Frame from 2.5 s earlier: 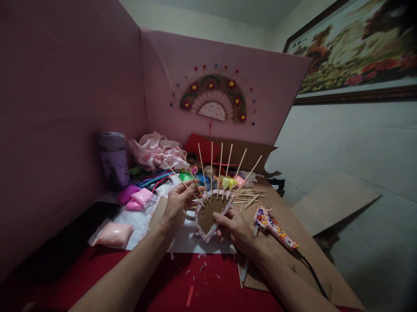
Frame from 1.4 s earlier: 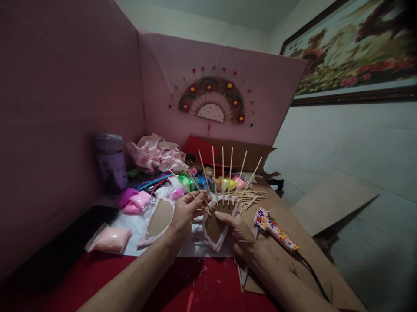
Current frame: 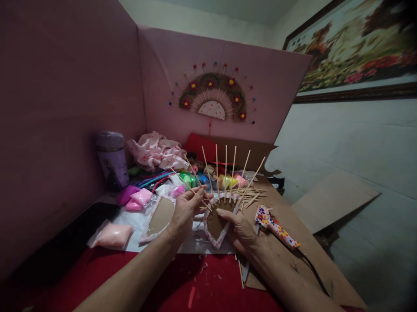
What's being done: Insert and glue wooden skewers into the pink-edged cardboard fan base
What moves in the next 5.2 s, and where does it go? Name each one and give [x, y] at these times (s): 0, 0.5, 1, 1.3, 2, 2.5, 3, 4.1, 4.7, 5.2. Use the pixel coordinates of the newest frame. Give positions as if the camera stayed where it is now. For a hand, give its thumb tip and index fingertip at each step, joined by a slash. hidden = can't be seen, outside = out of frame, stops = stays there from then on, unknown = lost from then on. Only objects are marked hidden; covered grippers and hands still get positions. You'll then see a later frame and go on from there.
right hand: [218, 210]/[215, 202] [218, 210]/[215, 203] [218, 210]/[215, 204] [217, 210]/[215, 203] [219, 207]/[229, 201] [220, 206]/[230, 198] unknown

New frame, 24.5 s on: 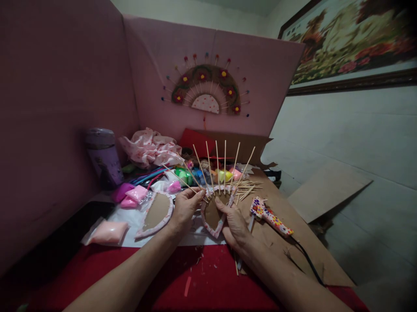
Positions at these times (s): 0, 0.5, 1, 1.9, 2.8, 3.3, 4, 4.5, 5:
pink-edged cardboard fan base with skewers: [216, 211] [216, 211] [216, 212] [215, 211] [214, 214] [210, 206] [210, 203] stops
left hand: [208, 190]/[206, 192] [208, 190]/[206, 192] [209, 191]/[206, 192] [209, 192]/[206, 192] [206, 190]/[205, 193] [200, 184]/[200, 188] [200, 180]/[200, 186] [200, 187]/[202, 188] [198, 186]/[199, 191]
right hand: [216, 197]/[216, 195] [216, 198]/[216, 195] [215, 200]/[216, 194] [214, 200]/[216, 194] [215, 198]/[214, 196] [208, 190]/[209, 190] unknown

